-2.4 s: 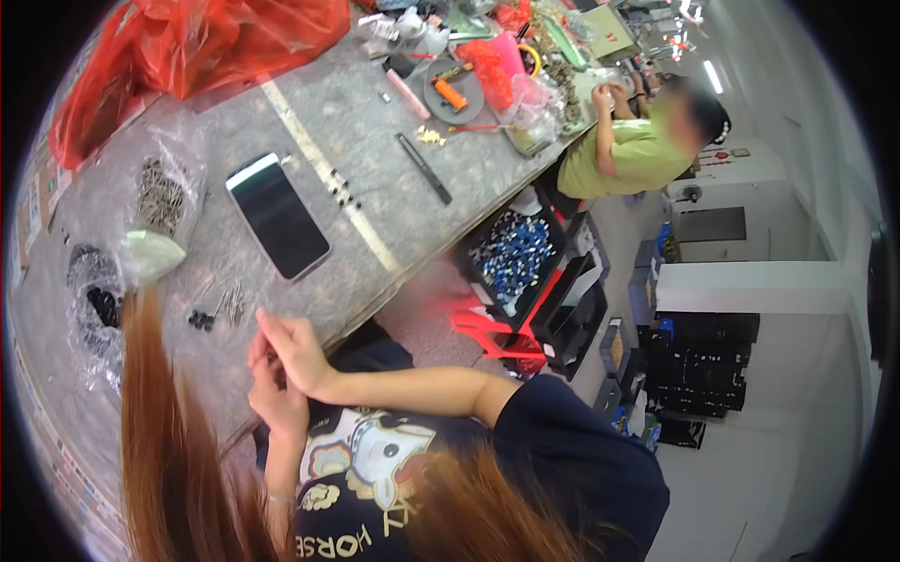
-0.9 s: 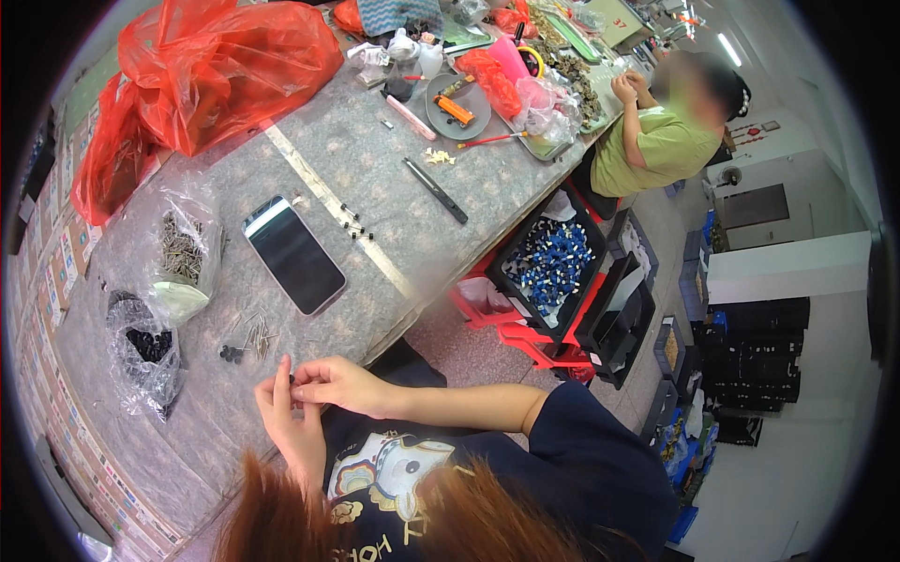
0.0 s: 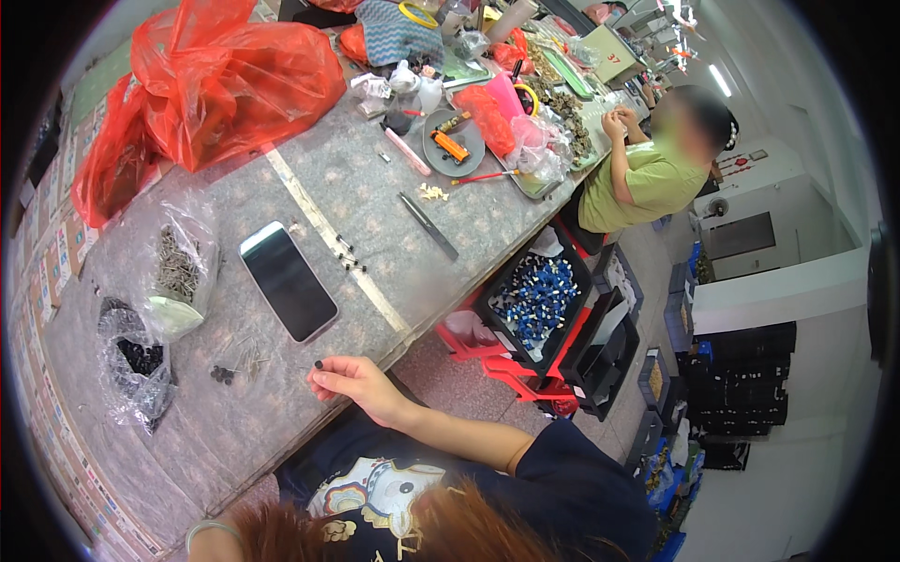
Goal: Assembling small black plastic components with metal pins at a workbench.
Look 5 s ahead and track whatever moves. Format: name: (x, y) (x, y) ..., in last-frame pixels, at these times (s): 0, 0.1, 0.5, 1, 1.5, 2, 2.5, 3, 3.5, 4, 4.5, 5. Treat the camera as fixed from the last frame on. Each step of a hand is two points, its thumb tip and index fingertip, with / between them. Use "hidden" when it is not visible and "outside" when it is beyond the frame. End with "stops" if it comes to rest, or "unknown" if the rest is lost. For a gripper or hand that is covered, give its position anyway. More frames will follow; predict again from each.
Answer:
metal pin with two black wheels: (319, 368) (320, 370) (368, 321) (359, 278) (349, 290) stops
small black plastic wheel: hidden hidden hidden hidden hidden hidden hidden (209, 382) (252, 410) (256, 416) (261, 415) (265, 414)
thin metal pin: hidden hidden hidden hidden hidden hidden hidden (228, 352) (260, 407) (261, 414) (266, 422) (270, 417)
right hand: (319, 376)/(310, 381) (320, 377)/(311, 381) (364, 332)/(360, 326) (364, 287)/(364, 276) (353, 310)/(359, 329) (256, 373)/(251, 364) (232, 337)/(231, 334) (237, 349)/(237, 345) (269, 400)/(258, 395) (273, 408)/(259, 406) (275, 413)/(260, 415) (272, 407)/(265, 408)

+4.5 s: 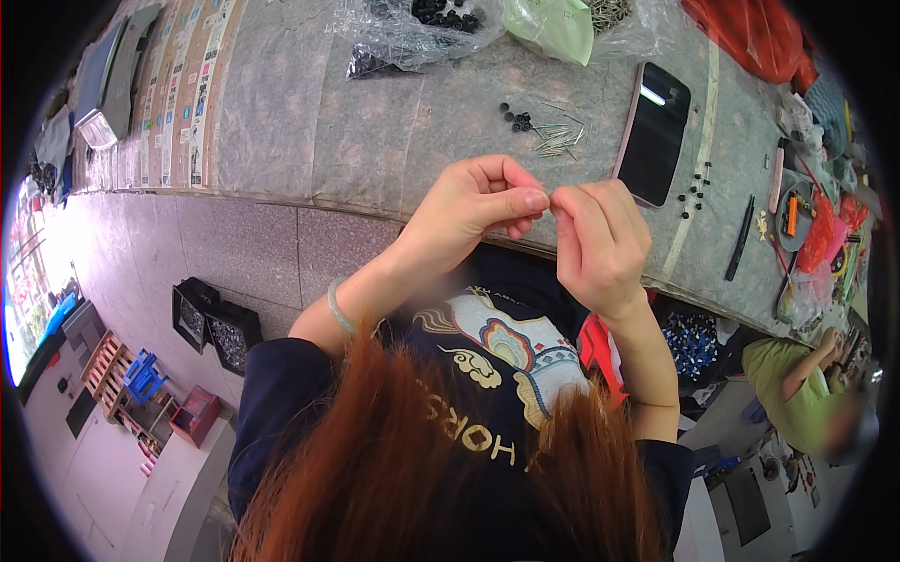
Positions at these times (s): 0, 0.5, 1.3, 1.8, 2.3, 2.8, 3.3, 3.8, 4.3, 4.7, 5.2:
small black plastic wheel: (545, 191) (542, 193) hidden hidden (533, 179) (533, 185) (529, 192) (536, 208) (543, 223) stops
thin metal pin: (550, 205) (547, 203) (496, 164) (514, 151) (549, 177) (551, 185) (554, 190) (557, 195) (558, 213) stops
small black plastic wheel: hidden hidden (528, 121) (552, 142) (572, 175) (569, 187) (568, 190) (568, 194) (571, 204) stops
left hand: (538, 199)/(540, 197) (534, 203)/(536, 190) (474, 164)/(486, 158) (497, 158)/(508, 152) (546, 184)/(540, 175) (542, 189)/(540, 177) (538, 195)/(534, 182) (541, 206)/(541, 192) (546, 237)/(541, 205) (546, 240)/(547, 215) (543, 239)/(544, 213)
right hand: (563, 208)/(562, 196) (562, 199)/(562, 194) (543, 120)/(538, 107) (562, 149)/(551, 123) (589, 183)/(574, 163) (584, 192)/(570, 172) (581, 199)/(571, 178) (575, 201)/(569, 181) (579, 213)/(571, 190) (575, 219)/(571, 193) (573, 219)/(569, 195)

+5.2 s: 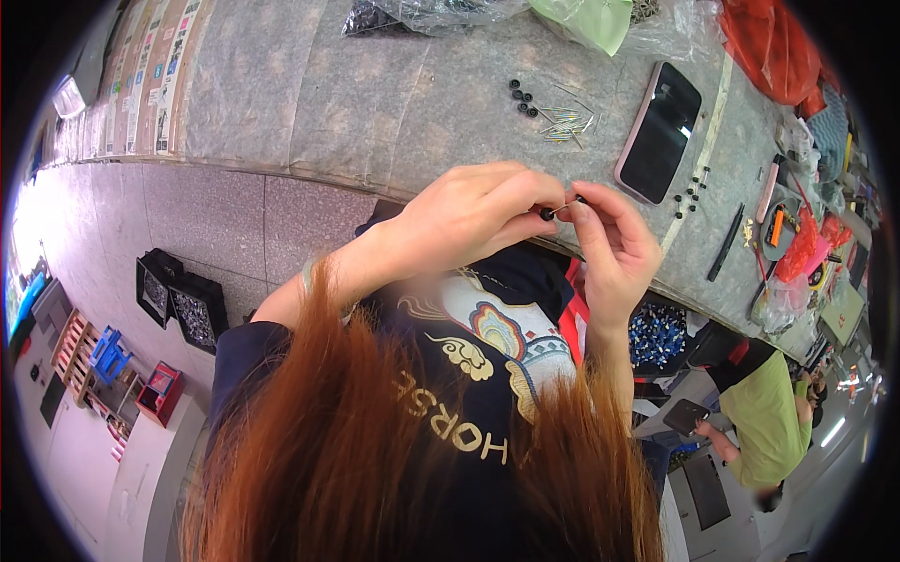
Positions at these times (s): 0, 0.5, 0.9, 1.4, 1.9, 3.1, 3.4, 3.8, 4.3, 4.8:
small black plastic wheel: (547, 214) (542, 224) (550, 230) hidden hidden (574, 225) (571, 220) stops
small black plastic wheel: (579, 200) hidden hidden hidden hidden (575, 195) (569, 194) (569, 196) (566, 196) (557, 197)
left hand: (545, 227)/(552, 201) (538, 236)/(553, 207) (546, 233)/(562, 192) (559, 221)/(564, 187) (561, 219)/(569, 189) (571, 229)/(574, 197) (567, 228)/(572, 186) (564, 222)/(566, 195) (565, 210)/(569, 193) (547, 200)/(550, 183)
right hand: (577, 210)/(577, 184) (555, 202)/(548, 185) (560, 204)/(573, 170) (570, 195)/(581, 171) (574, 196)/(584, 176) (629, 196)/(592, 164) (632, 181)/(562, 171) (628, 183)/(568, 187) (632, 183)/(582, 166) (566, 219)/(576, 203)

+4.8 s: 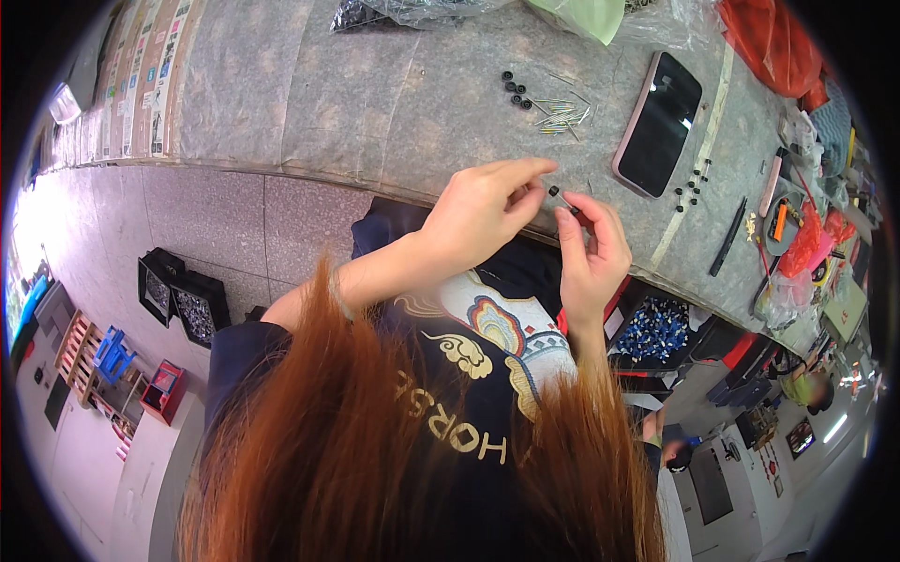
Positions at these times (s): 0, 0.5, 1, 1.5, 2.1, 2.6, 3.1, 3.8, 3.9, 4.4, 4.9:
small black plastic wheel: (574, 211) hidden hidden hidden hidden hidden hidden (574, 272) (573, 275) (576, 271) (562, 260)
thin metal pin: (564, 201) hidden hidden hidden hidden hidden hidden (560, 262) (559, 266) (564, 271) (556, 258)
small black plastic wheel: (554, 191) (546, 198) (538, 205) hidden hidden hidden (544, 209) (546, 252) (543, 254) (552, 271) (547, 255)
left hand: (543, 194)/(547, 177) (544, 206)/(531, 194) (543, 215)/(530, 210) (535, 229)/(537, 226) (523, 236)/(526, 234) (525, 236)/(526, 234) (535, 236)/(546, 229) (536, 261)/(543, 237) (536, 262)/(544, 239) (537, 283)/(545, 254) (556, 269)/(567, 250)
right hand: (563, 214)/(573, 197) (547, 212)/(548, 196) (553, 220)/(556, 208) (532, 231)/(532, 206) (524, 237)/(522, 221) (525, 234)/(520, 220) (565, 232)/(566, 202) (565, 284)/(579, 256) (564, 286)/(578, 258) (576, 282)/(579, 253) (578, 275)/(585, 262)

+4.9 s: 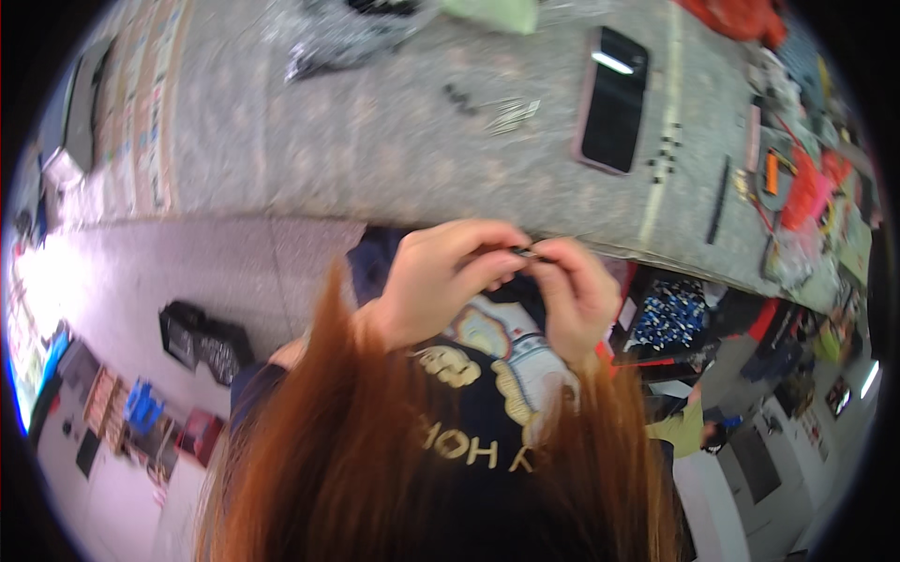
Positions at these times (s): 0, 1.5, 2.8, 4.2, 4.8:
small black plastic wheel: (532, 254) hidden hidden hidden (536, 213)
thin metal pin: (525, 253) hidden hidden hidden (540, 199)
small black plastic wheel: (516, 251) hidden hidden hidden (544, 184)
left hand: (527, 263)/(535, 243) (493, 213)/(497, 211) (515, 209)/(523, 208) (536, 261)/(545, 216) (544, 226)/(554, 178)
right hand: (551, 266)/(554, 252) (519, 240)/(517, 233) (534, 217)/(525, 214) (536, 227)/(514, 223) (566, 199)/(533, 199)

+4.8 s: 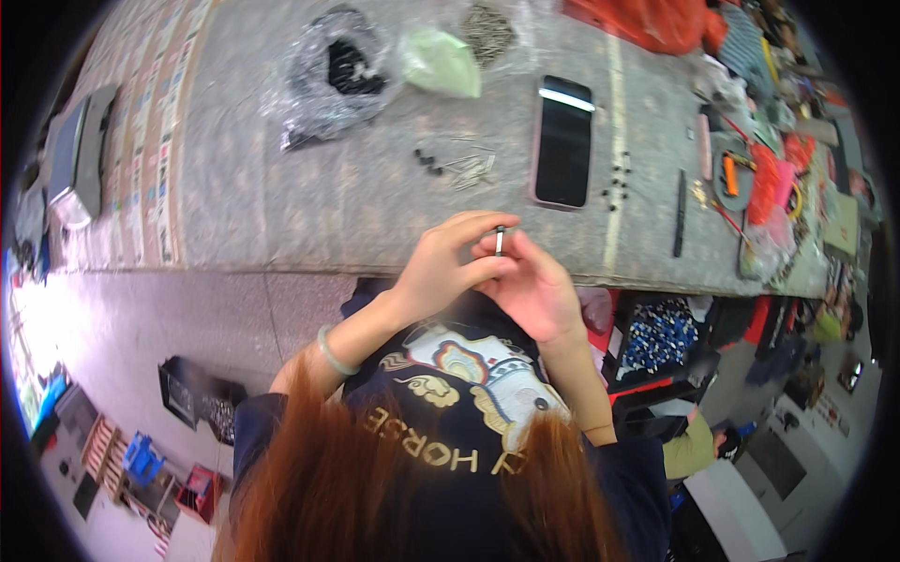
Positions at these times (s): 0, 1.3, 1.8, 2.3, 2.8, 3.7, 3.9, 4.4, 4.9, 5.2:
small black plastic wheel: (498, 256) (496, 275) (491, 273) (512, 260) (505, 248) (616, 195) stops
thin metal pin: (499, 243) (495, 260) (491, 260) (499, 255) (492, 249) (615, 190) stops
small black plastic wheel: (501, 229) (492, 247) (490, 247) (488, 251) (478, 246) (614, 185) stops
small black plastic wheel: (437, 171) (437, 171) (437, 171) (437, 171) (437, 171) (437, 171) (429, 177) (436, 180) (450, 213) (447, 217)
thin metal pin: hidden hidden hidden hidden hidden hidden hidden (478, 184) (470, 200) (477, 212)
left hand: (502, 266)/(508, 222) (499, 286)/(498, 240) (485, 278)/(486, 245) (476, 266)/(482, 246) (468, 249)/(472, 240) (427, 183)/(425, 169) (422, 184)/(420, 171) (433, 187)/(431, 175) (444, 220)/(447, 208) (447, 228)/(444, 213)
right hand: (519, 239)/(489, 244) (512, 252)/(485, 261) (504, 259)/(485, 261) (519, 245)/(497, 259) (511, 258)/(504, 239) (612, 214)/(620, 211) (607, 227)/(617, 221) (493, 191)/(495, 184) (479, 205)/(483, 194) (485, 214)/(485, 206)

